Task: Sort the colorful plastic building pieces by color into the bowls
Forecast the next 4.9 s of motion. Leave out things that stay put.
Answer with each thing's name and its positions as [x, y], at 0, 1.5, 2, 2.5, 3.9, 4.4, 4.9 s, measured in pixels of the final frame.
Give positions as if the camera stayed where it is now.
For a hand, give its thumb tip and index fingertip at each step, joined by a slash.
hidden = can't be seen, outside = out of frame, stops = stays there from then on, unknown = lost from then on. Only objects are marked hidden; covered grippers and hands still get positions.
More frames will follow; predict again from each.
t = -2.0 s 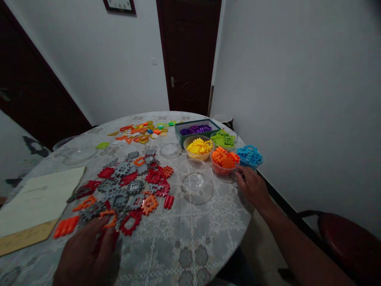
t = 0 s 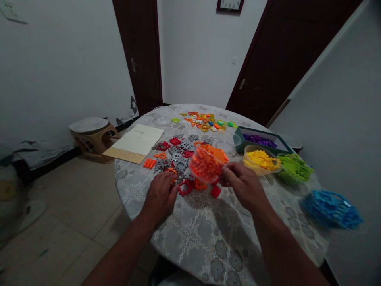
clear plastic bowl: [207, 165] [292, 203] [290, 194] stops
bunch of orange building pieces: [208, 161] [205, 156] [205, 156] [202, 157] [202, 157] [196, 157] [196, 157]
left hand: [175, 186]/[178, 177] [179, 184]/[180, 176] [183, 168]/[183, 155] [188, 162]/[191, 150] [197, 148]/[195, 141] [180, 143]/[181, 140] [149, 166]/[151, 160]
right hand: [223, 168]/[222, 173] [316, 206]/[313, 204] [299, 217]/[302, 203] [200, 204]/[197, 204] [197, 198]/[194, 201] [198, 198]/[195, 202] [198, 198]/[194, 198]

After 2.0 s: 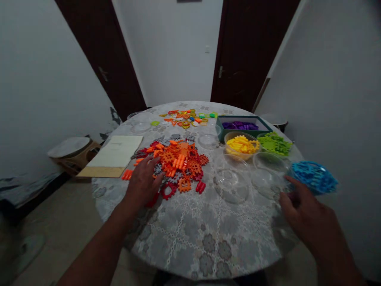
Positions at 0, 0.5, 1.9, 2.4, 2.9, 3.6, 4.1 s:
left hand: [162, 173]/[160, 159] [170, 164]/[172, 152] [178, 148]/[175, 142] [158, 147]/[160, 143] [126, 179]/[129, 172] [146, 178]/[143, 166] [135, 175]/[135, 172]
right hand: [277, 194]/[279, 179] [183, 205]/[181, 205] [181, 200]/[178, 203] [181, 199]/[179, 204] [181, 200]/[177, 200] [182, 193]/[178, 192] [185, 192]/[179, 189]

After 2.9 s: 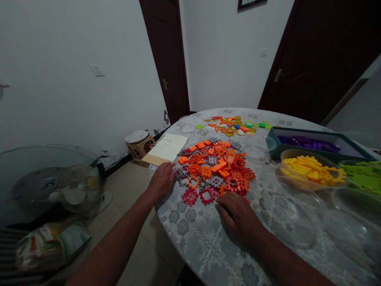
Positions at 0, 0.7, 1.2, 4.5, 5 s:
left hand: [175, 170]/[177, 165] [190, 174]/[188, 163] [181, 168]/[181, 167] [212, 182]/[216, 178] [202, 172]/[203, 167]
right hand: [222, 207]/[217, 206] [223, 201]/[218, 198] [226, 202]/[219, 195] outside unknown

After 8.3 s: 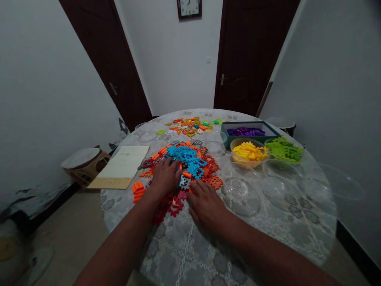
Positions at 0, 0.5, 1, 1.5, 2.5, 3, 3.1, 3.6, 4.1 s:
left hand: [180, 170]/[179, 163] [181, 157]/[179, 149] [173, 153]/[167, 149] [170, 159]/[168, 156] [185, 184]/[185, 174] [191, 169]/[190, 160] [196, 166]/[195, 156] [180, 164]/[175, 163] [185, 180]/[184, 172]
right hand: [190, 209]/[187, 197] [190, 206]/[186, 193] [192, 206]/[186, 194] [190, 207]/[188, 193] [194, 204]/[190, 195] [195, 203]/[189, 195] [195, 203]/[189, 196] [195, 204]/[190, 197] [223, 177]/[217, 172]

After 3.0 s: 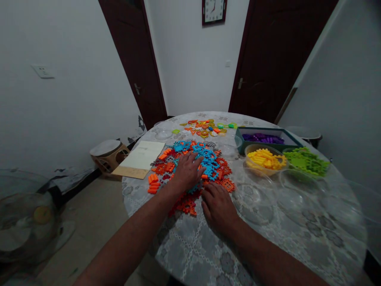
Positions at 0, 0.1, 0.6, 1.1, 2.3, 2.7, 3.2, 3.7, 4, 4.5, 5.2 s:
clear plastic bowl: [264, 160] [264, 160] [264, 160] [264, 160] [259, 161] [248, 152] [176, 154] [176, 150] [193, 130] [263, 149] [260, 159]
bunch of blue building pieces: [202, 158] [202, 159] [198, 159] [203, 168] stops
bunch of yellow building pieces: [266, 158] [266, 158] [266, 158] [266, 158] [258, 159] [247, 149] [176, 156] [179, 162] [176, 160] stops
left hand: [204, 169]/[203, 159] [208, 166]/[208, 157] [193, 162]/[187, 161] [197, 178]/[196, 170] [234, 205]/[240, 194] [175, 183]/[176, 174] [166, 181]/[161, 171] [169, 182]/[163, 172] [170, 182]/[164, 172] [171, 182]/[166, 172] [168, 183]/[168, 174]
right hand: [204, 201]/[200, 193] [204, 201]/[200, 193] [205, 202]/[201, 194] [236, 179]/[231, 173] [268, 170]/[267, 170] [259, 164]/[259, 167] [187, 159]/[191, 161] [188, 154]/[192, 156] [209, 140]/[213, 140] [273, 157]/[275, 158] [268, 170]/[264, 171]

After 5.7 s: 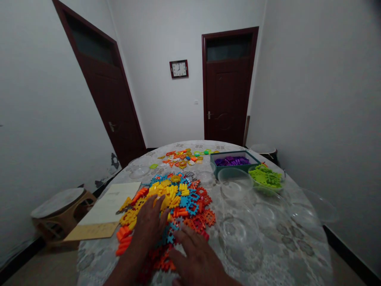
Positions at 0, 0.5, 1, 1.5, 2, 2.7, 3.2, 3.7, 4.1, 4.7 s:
left hand: [165, 209]/[164, 197] [173, 200]/[172, 193] [166, 202]/[166, 198] [175, 211]/[177, 201] [181, 197]/[181, 190] unknown
right hand: [173, 284]/[170, 255] [163, 256]/[165, 232] [172, 247]/[169, 225] [170, 246]/[171, 222] [168, 248]/[170, 224] [173, 246]/[172, 225] [176, 243]/[178, 223] [179, 243]/[181, 220] [180, 242]/[179, 224] [177, 250]/[172, 232]

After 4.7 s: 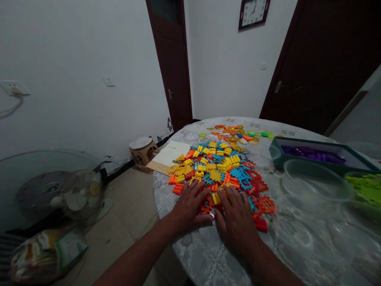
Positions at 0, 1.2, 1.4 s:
left hand: [212, 220]/[210, 191] [192, 164]/[188, 160] [194, 160]/[191, 156]
right hand: [219, 208]/[217, 193] [216, 212]/[212, 199] [215, 212]/[211, 199]

